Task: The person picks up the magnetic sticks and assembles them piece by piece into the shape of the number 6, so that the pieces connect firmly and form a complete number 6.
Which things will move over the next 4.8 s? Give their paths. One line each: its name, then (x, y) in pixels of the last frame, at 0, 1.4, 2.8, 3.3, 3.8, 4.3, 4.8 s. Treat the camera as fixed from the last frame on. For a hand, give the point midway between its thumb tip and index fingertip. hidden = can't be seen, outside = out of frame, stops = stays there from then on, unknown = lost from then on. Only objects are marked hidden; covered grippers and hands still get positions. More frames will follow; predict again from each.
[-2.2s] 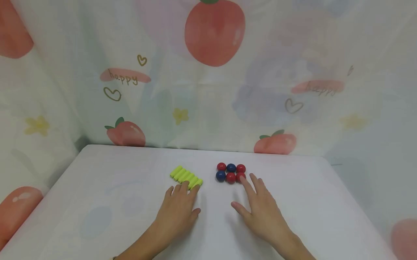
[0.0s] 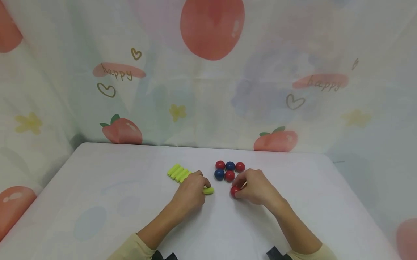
red magnetic ball: (235, 191) (222, 190) stops
blue magnetic ball: (219, 175) (219, 175) (219, 174) (217, 175) (210, 177) (200, 181) (195, 185)
left hand: (213, 192) (217, 190) (228, 174) (225, 175) (220, 177) (210, 182) (206, 185)
right hand: (240, 191) (228, 188) stops

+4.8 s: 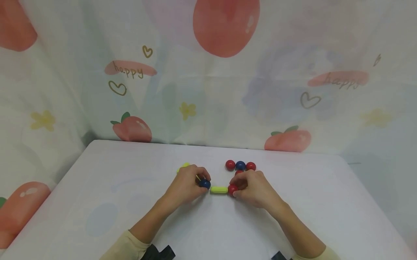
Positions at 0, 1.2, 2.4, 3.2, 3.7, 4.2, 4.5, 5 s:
yellow-green magnetic stick: hidden hidden (200, 177) (202, 176) (202, 176) (198, 178) (200, 183) (204, 201)
left hand: (216, 185) (217, 190) (208, 177) (212, 179) (211, 177) (207, 180) (209, 184) (213, 196)

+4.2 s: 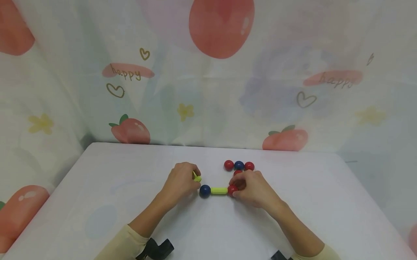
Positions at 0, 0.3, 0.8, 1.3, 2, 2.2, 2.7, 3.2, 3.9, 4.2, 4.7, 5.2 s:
yellow-green magnetic stick: (197, 178) (199, 184) (203, 201) (206, 206) stops
left hand: (206, 181) (207, 184) (211, 196) (213, 201) (212, 200) (212, 200) (209, 195) (215, 189) stops
right hand: (238, 190) (238, 190) (238, 190) (238, 190) (238, 190) (238, 190) (238, 189) (238, 189) (238, 190) (238, 190) (245, 183) (249, 175)

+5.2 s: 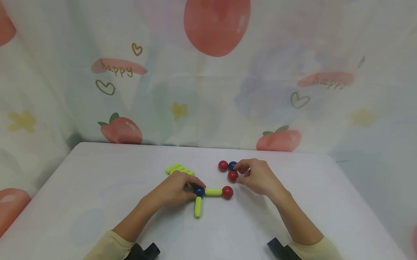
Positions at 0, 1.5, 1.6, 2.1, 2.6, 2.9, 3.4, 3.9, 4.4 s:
red magnetic ball: (233, 176) (234, 180) (234, 181) (226, 192) (218, 208) (213, 219) (204, 224) (198, 223) (198, 222)
right hand: (244, 175) (241, 180) (240, 181) (232, 193) (225, 209) (220, 219) (211, 224) (207, 223) (207, 222)

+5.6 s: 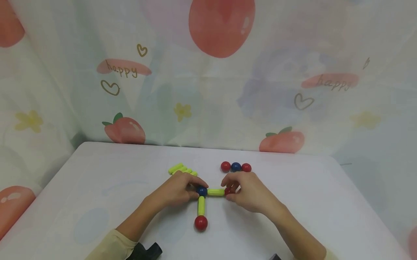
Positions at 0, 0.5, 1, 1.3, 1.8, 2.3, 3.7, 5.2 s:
yellow-green magnetic stick: (194, 174) (194, 174) (194, 174) (194, 174) (194, 174) (191, 176) (194, 185) (201, 236)
left hand: (211, 192) (210, 192) (210, 192) (208, 186) (200, 175) (200, 177) (202, 184) (209, 228)

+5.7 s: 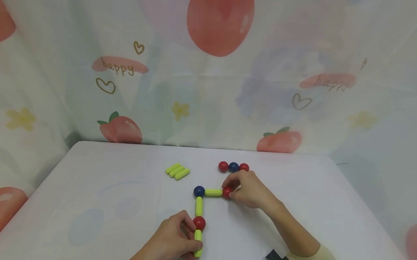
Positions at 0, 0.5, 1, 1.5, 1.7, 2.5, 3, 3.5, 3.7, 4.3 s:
left hand: (207, 236) (206, 238) (205, 237) (205, 237) (203, 232) (208, 189) stops
right hand: (233, 191) (233, 191) (233, 191) (233, 190) (234, 191) (234, 191) (233, 191) (247, 171) (250, 167) (251, 170)

